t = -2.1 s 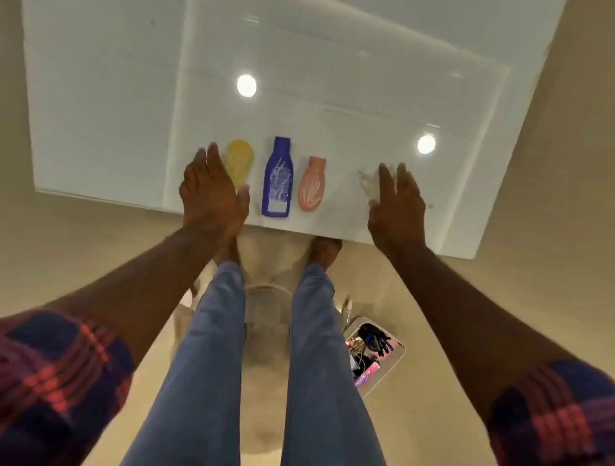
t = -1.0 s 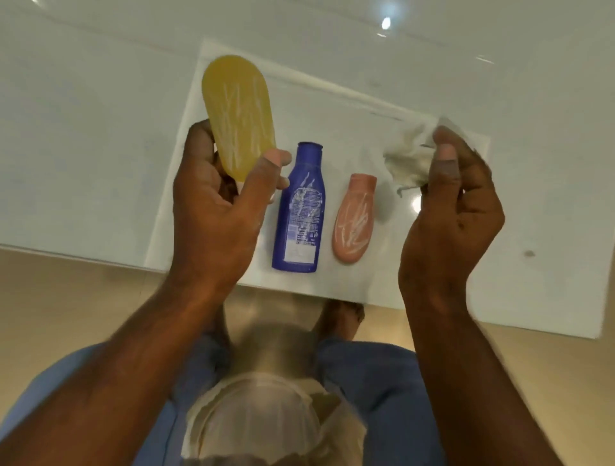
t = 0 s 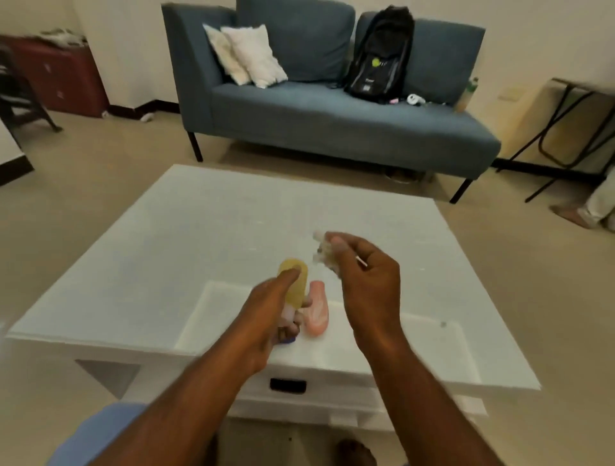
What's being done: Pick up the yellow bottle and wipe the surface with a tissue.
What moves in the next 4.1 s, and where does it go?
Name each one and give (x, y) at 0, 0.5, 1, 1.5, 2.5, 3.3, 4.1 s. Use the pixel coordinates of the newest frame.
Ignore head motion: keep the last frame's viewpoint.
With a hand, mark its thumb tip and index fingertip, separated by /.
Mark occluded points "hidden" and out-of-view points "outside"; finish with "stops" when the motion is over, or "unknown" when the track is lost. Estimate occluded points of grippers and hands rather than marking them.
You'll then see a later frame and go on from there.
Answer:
yellow bottle with white cap: (293, 287) (308, 282) (299, 291) (274, 287) (302, 303) (309, 304) (307, 300)
crumpled white tissue: (327, 252) (322, 264) (306, 301) (297, 275) (300, 299) (314, 290) (319, 289)
left hand: (298, 267)/(306, 288) (303, 263)/(322, 282) (288, 275)/(315, 303) (269, 266)/(293, 291) (295, 283)/(313, 315) (303, 273)/(322, 309) (303, 278)/(306, 288)
right hand: (340, 242)/(333, 235) (321, 271)/(314, 257) (310, 304)/(296, 288) (285, 282)/(283, 274) (315, 308)/(302, 294) (329, 299)/(318, 286) (329, 297)/(318, 289)

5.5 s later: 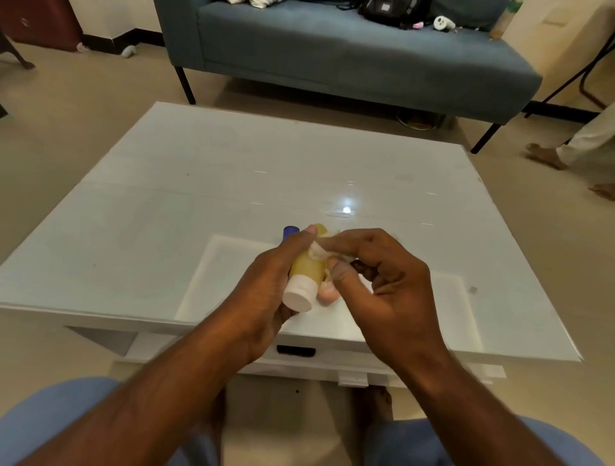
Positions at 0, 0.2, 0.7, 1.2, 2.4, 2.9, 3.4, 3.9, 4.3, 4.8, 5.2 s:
yellow bottle with white cap: (307, 266) (316, 272) (311, 263) (302, 265) (299, 271) (291, 269) (292, 274) (302, 280) (294, 281) (305, 292) (306, 287)
crumpled white tissue: (322, 252) (332, 247) (327, 247) (320, 260) (323, 258) (310, 283) (312, 267) (312, 263) (299, 259) (311, 259) (315, 267)
left hand: (315, 235)/(319, 245) (316, 239)/(315, 248) (301, 234)/(303, 243) (295, 242)/(300, 242) (290, 229)/(313, 238) (283, 227)/(314, 242) (289, 229)/(312, 244) (295, 232)/(319, 242) (288, 229)/(313, 244) (304, 243)/(325, 259) (302, 237)/(322, 255)
right hand: (336, 262)/(325, 243) (346, 251)/(334, 236) (344, 258)/(329, 244) (330, 263)/(319, 249) (325, 268)/(324, 246) (322, 268)/(308, 264) (318, 274)/(309, 252) (321, 272)/(309, 253) (314, 282)/(308, 278) (313, 270)/(313, 244) (327, 274)/(313, 260)

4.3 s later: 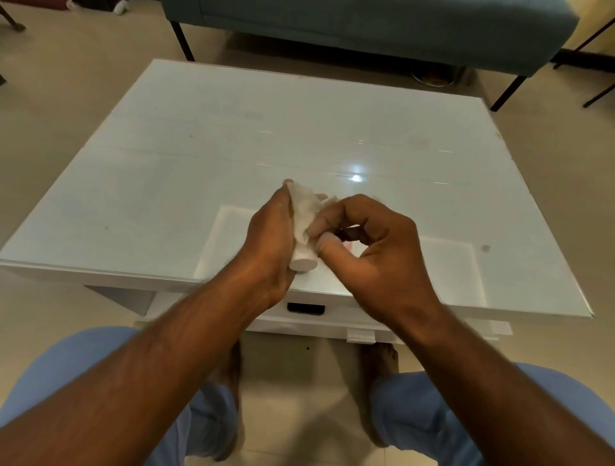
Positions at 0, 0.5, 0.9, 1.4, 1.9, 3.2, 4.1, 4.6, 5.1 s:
yellow bottle with white cap: (303, 235) (314, 246) (315, 242) (311, 235) (294, 214) (289, 219) (317, 244) (307, 234) (295, 224)
crumpled white tissue: (307, 211) (320, 212) (324, 220) (325, 210) (317, 251) (315, 250) (337, 225) (328, 223) (314, 227)
left hand: (296, 183)/(322, 199) (313, 196)/(334, 212) (310, 191)/(331, 210) (299, 180)/(326, 201) (281, 170)/(322, 184) (275, 177)/(316, 190) (314, 192)/(335, 213) (301, 187)/(314, 200) (281, 188)/(314, 189)
right hand: (323, 235)/(317, 230) (323, 222)/(322, 196) (337, 227)/(322, 212) (328, 214)/(329, 191) (315, 247)/(318, 245) (309, 247)/(312, 243) (331, 229)/(329, 222) (330, 224)/(328, 220) (320, 224)/(316, 222)

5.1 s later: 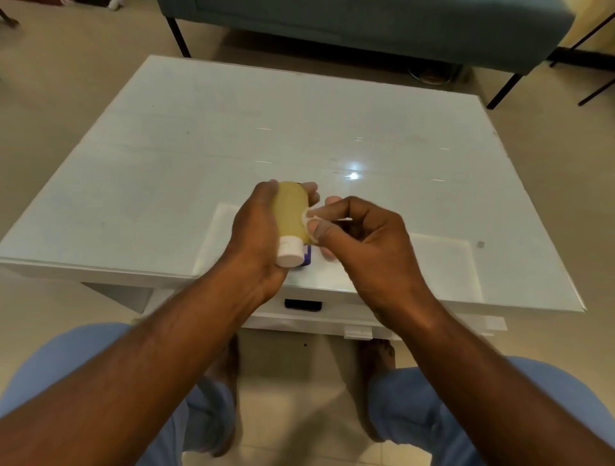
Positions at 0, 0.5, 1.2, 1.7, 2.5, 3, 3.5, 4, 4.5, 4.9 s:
yellow bottle with white cap: (291, 221) (304, 188) (329, 192) (323, 192) (314, 211) (308, 199) (305, 216) (292, 197) (300, 212) (308, 226)
crumpled white tissue: (310, 224) (357, 188) (370, 182) (338, 192) (324, 217) (301, 243) (331, 216) (288, 235) (322, 217) (316, 211)
left hand: (277, 185)/(310, 186) (292, 174)/(288, 171) (333, 193)/(315, 189) (319, 195)/(333, 169) (306, 196)/(319, 204) (297, 176)/(335, 195) (318, 186)/(328, 189) (273, 164)/(313, 176) (301, 168)/(322, 177) (309, 175)/(324, 187)
right hand: (317, 221)/(312, 219) (327, 202)/(350, 170) (353, 193)/(377, 152) (347, 196)/(348, 185) (346, 199)/(345, 191) (304, 241)/(301, 227) (338, 211)/(338, 198) (293, 249)/(285, 235) (330, 226)/(325, 212) (334, 216)/(326, 198)

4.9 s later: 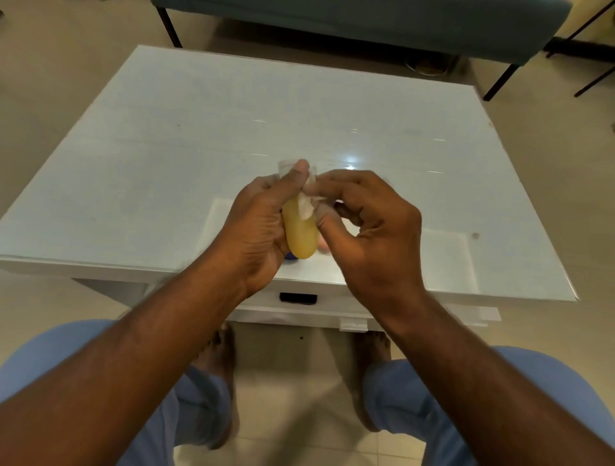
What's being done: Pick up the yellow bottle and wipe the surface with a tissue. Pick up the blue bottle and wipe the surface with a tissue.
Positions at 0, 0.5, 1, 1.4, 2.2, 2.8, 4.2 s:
yellow bottle with white cap: (300, 216) (318, 231) (308, 221) (264, 202) (267, 189) (231, 192) (224, 204)
blue lotion bottle: (289, 255) (289, 255) (289, 255) (289, 255) (289, 255) (289, 255) (308, 244)
crumpled white tissue: (307, 201) (333, 176) (310, 182) (276, 217) (302, 205) (384, 154) (331, 183)
left hand: (300, 164)/(316, 177) (329, 188)/(325, 199) (301, 185)/(318, 185) (249, 164)/(290, 178) (229, 164)/(266, 157) (216, 153)/(221, 164) (318, 218)/(331, 221)
right hand: (326, 206)/(317, 188) (346, 184)/(340, 163) (331, 197)/(324, 175) (295, 229)/(286, 208) (295, 222)/(300, 217) (388, 168)/(394, 157) (345, 192)/(336, 164)

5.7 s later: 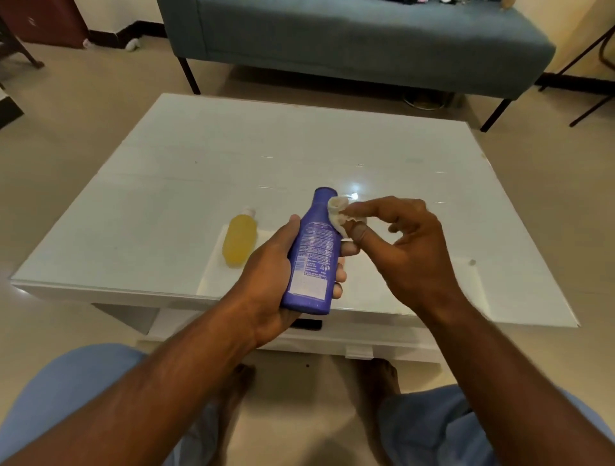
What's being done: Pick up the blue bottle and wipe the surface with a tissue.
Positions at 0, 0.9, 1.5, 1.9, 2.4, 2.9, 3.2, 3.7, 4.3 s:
blue lotion bottle: (314, 255) (316, 258) (291, 243) (280, 239) (306, 247) (314, 283) (276, 250) (287, 260) (288, 263)
crumpled white tissue: (340, 214) (329, 232) (314, 276) (297, 282) (328, 250) (322, 236) (299, 293) (300, 297) (302, 279)
left hand: (301, 219)/(334, 239) (308, 219)/(332, 239) (277, 211)/(305, 217) (268, 204)/(298, 213) (306, 210)/(315, 221) (294, 212)/(336, 240) (257, 193)/(290, 203) (281, 200)/(305, 206) (286, 200)/(302, 203)
right hand: (345, 223)/(349, 208) (330, 235)/(336, 222) (307, 275)/(316, 266) (294, 280)/(297, 270) (324, 248)/(328, 240) (322, 236)/(328, 227) (299, 296)/(299, 289) (304, 292)/(300, 284) (308, 276)/(302, 275)

